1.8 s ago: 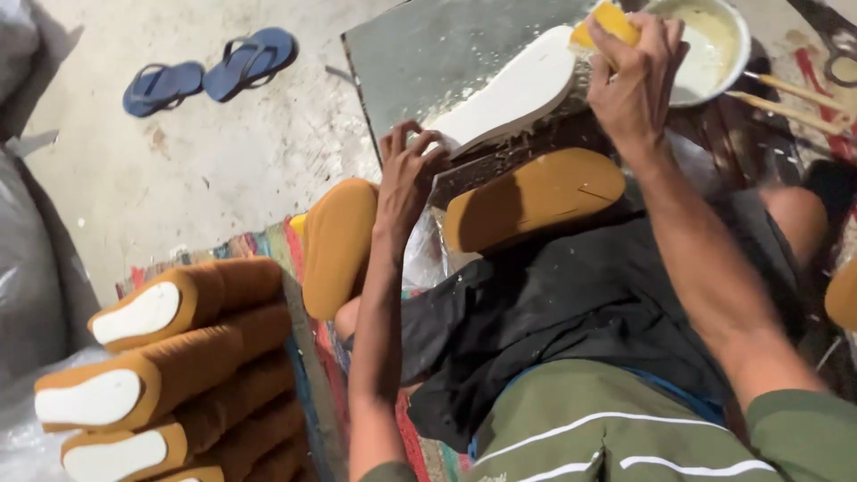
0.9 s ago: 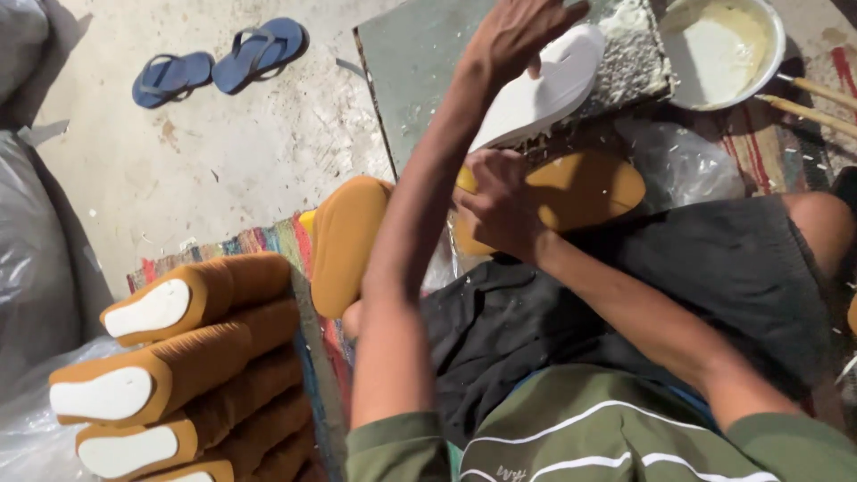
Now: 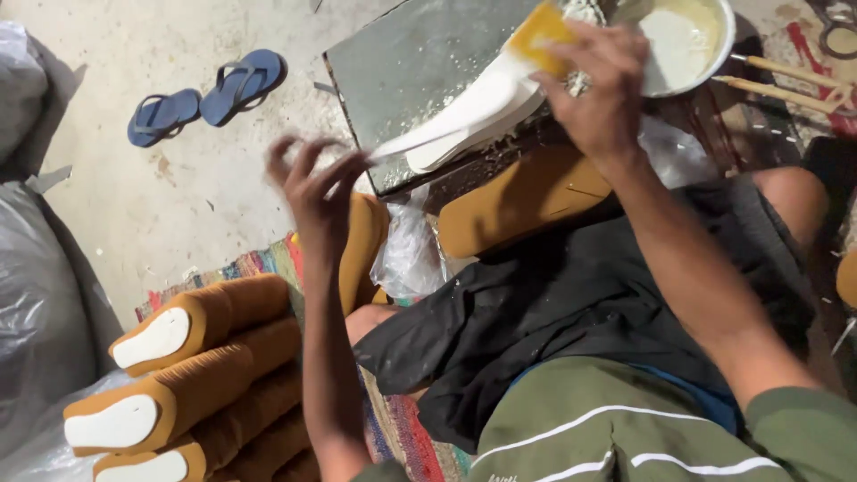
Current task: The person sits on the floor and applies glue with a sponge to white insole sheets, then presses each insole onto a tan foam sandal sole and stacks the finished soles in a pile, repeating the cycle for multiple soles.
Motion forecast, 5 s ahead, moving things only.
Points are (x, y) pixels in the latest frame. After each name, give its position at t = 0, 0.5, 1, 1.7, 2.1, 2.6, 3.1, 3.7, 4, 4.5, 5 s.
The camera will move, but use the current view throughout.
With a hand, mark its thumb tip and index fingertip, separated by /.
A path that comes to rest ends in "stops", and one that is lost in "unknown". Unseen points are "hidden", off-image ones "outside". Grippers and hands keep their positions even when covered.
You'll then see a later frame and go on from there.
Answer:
yellow sponge: (542, 39) (522, 67) stops
white insole: (453, 120) (469, 216) (516, 188) (518, 180) (519, 178) (519, 178) (519, 178) (519, 178) (519, 178) hidden hidden
tan foam sole: (359, 241) (359, 241) (359, 241) (359, 241) (359, 241) (359, 241) (330, 236) (543, 251) (543, 175) (525, 169) (521, 190)
left hand: (367, 171)/(367, 158) (394, 261)/(389, 255) (439, 226)/(410, 207) (454, 209)/(431, 192) (455, 212)/(431, 192) (330, 214)/(319, 208) (319, 236)/(315, 235) (477, 292)/(478, 265) (454, 243)/(452, 225) (438, 215)/(431, 201) (424, 202)/(412, 192)
right hand: (540, 73)/(559, 37) (544, 185)/(541, 163) (585, 167)/(598, 143) (555, 200)/(533, 175) (543, 203)/(533, 178) (684, 164)/(667, 168) (685, 179)/(684, 179) (560, 239)/(532, 217) (601, 169)/(606, 155) (583, 154)/(588, 141) (571, 145)/(610, 126)

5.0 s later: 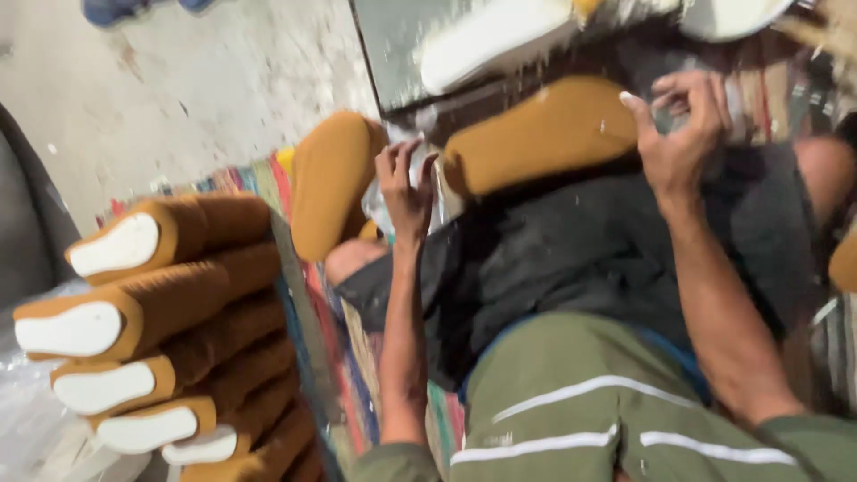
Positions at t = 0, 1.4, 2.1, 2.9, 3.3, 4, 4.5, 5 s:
yellow sponge: (584, 7) (584, 5) outside (504, 31) (501, 39) (465, 115) (535, 61) outside
white insole: (495, 40) (495, 40) (495, 40) (495, 40) (495, 40) (495, 40) (495, 40) (468, 60)
left hand: (437, 154)/(425, 141) (455, 111)/(436, 28) (436, 125)/(423, 80) (439, 119)/(449, 92) (434, 124)/(460, 99) outside (437, 111)/(445, 89) (360, 138)/(353, 119)
right hand: (613, 103)/(662, 83) (590, 9)/outside outside (508, 61)/(500, 32) (534, 52)/(507, 36) (470, 140)/(462, 123) (547, 80)/(520, 59) (574, 38)/outside

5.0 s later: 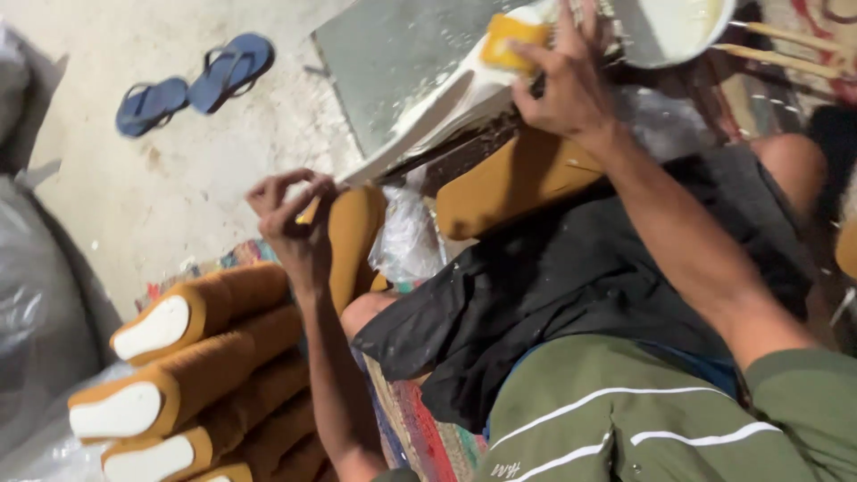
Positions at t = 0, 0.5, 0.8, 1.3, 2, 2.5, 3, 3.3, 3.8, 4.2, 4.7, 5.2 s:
white insole: (418, 127) (500, 204) (515, 162) (511, 162) (513, 159) (512, 166) (512, 166) (512, 166) (512, 166) hidden hidden hidden
tan foam sole: (351, 241) (351, 241) (351, 241) (351, 241) (351, 241) (351, 241) (327, 232) (327, 228) (508, 248) (530, 148) (520, 151) (513, 169)
left hand: (343, 195)/(334, 180) (427, 252)/(419, 242) (439, 209)/(409, 188) (449, 199)/(425, 183) (448, 199)/(423, 181) (358, 233)/(355, 226) (326, 226)/(321, 228) (317, 225)/(313, 229) (476, 286)/(475, 253) (463, 197)/(449, 175) (442, 198)/(433, 195) (429, 149)/(418, 132)
right hand: (524, 88)/(523, 45) (571, 186)/(577, 160) (585, 142)/(597, 113) (579, 156)/(579, 149) (569, 194)/(530, 164) (528, 287)/(525, 285) (540, 302)/(529, 303) (544, 332)/(524, 323) (546, 250)/(547, 229) (585, 131)/(601, 113) (575, 137)/(596, 113) (550, 51)/(560, 20)

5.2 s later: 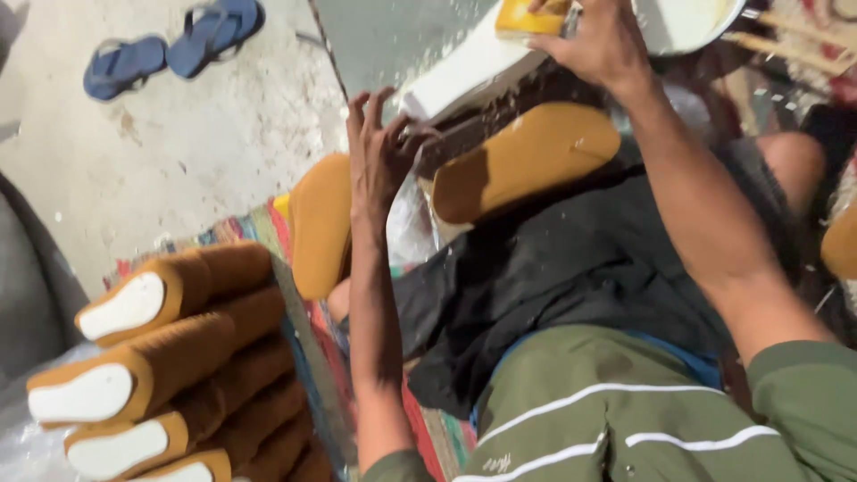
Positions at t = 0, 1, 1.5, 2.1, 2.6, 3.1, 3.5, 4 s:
yellow sponge: (530, 17) (440, 75) (463, 20) (427, 179) (530, 71) (514, 3) (522, 8) (522, 8)
white insole: (469, 67) (469, 67) (469, 67) (469, 67) (469, 67) (413, 137) (500, 175) (520, 150)
left hand: (421, 138)/(409, 118) (409, 136)/(412, 112) (416, 154)/(416, 140) (498, 4)/outside (412, 136)/(413, 124) (322, 212)/(306, 194) (418, 224)/(413, 218) (441, 193)/(414, 175)
right hand: (552, 34)/outside (471, 78)/(465, 60) (490, 42)/(479, 27) (441, 193)/(431, 176) (534, 97)/(519, 76) (520, 83)/(502, 25) (577, 154)/(583, 125) (585, 131)/(601, 104)

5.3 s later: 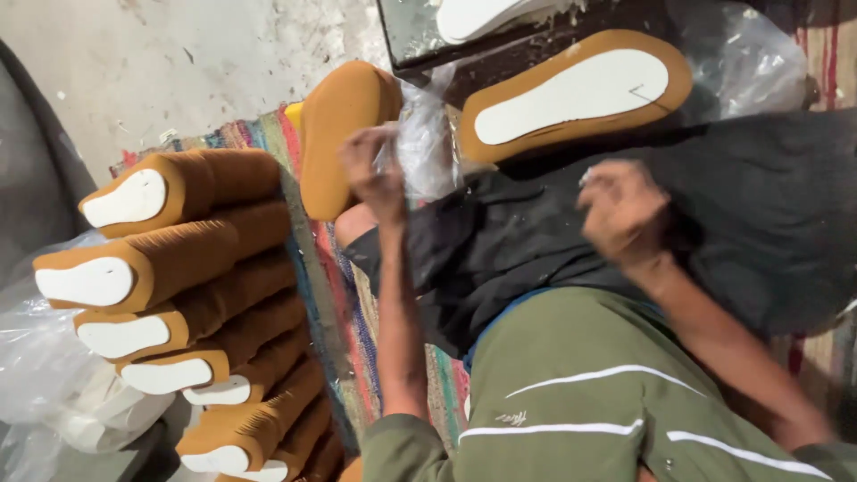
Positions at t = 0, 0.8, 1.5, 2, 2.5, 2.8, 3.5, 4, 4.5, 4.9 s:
tan foam sole: (339, 137) (521, 178) (590, 105) (568, 106) (564, 113) stops
left hand: (388, 135)/(379, 125) (459, 198)/(494, 190) (484, 132)/(468, 106) (473, 120)/(461, 105) (400, 141)/(387, 128) (387, 164)/(391, 157) (413, 200)/(406, 191) (395, 178)/(395, 168) (462, 62)/(459, 45) (460, 70)/(449, 46)
right hand: (593, 191)/(586, 199) (565, 208)/(608, 147) (671, 82)/(694, 68) (677, 91)/(701, 90) (718, 151)/(721, 158) (566, 215)/(564, 219) (533, 283)/(530, 274) (542, 243)/(536, 241) outside outside

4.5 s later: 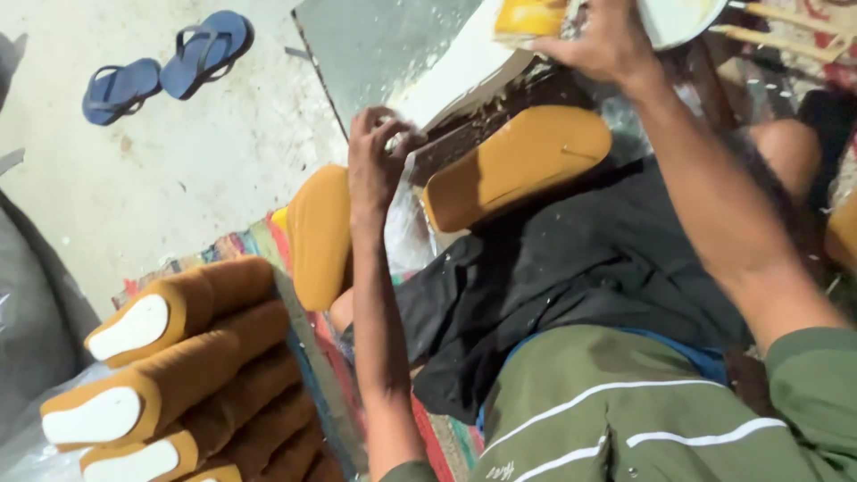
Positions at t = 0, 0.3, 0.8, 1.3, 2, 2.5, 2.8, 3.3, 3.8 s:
yellow sponge: (530, 19) outside outside (588, 1) (446, 39) (453, 111) (480, 126) (585, 36) (500, 14)
white insole: (458, 72) (458, 72) (458, 72) (458, 72) (458, 72) (458, 72) (458, 72) (458, 72) (391, 143)
left hand: (417, 138)/(412, 125) (416, 144)/(404, 127) (507, 104)/(443, 19) (456, 125)/(444, 72) (413, 146)/(421, 131) outside (423, 106)/(426, 71) (404, 147)/(404, 134) (320, 212)/(307, 196)
right hand: (544, 42)/(561, 4) (701, 12)/outside (717, 9)/outside (593, 27)/(595, 10) (480, 63)/(472, 40) (448, 126)/(457, 110) (480, 159)/(457, 141) (582, 71)/(575, 48) (499, 86)/(501, 37)

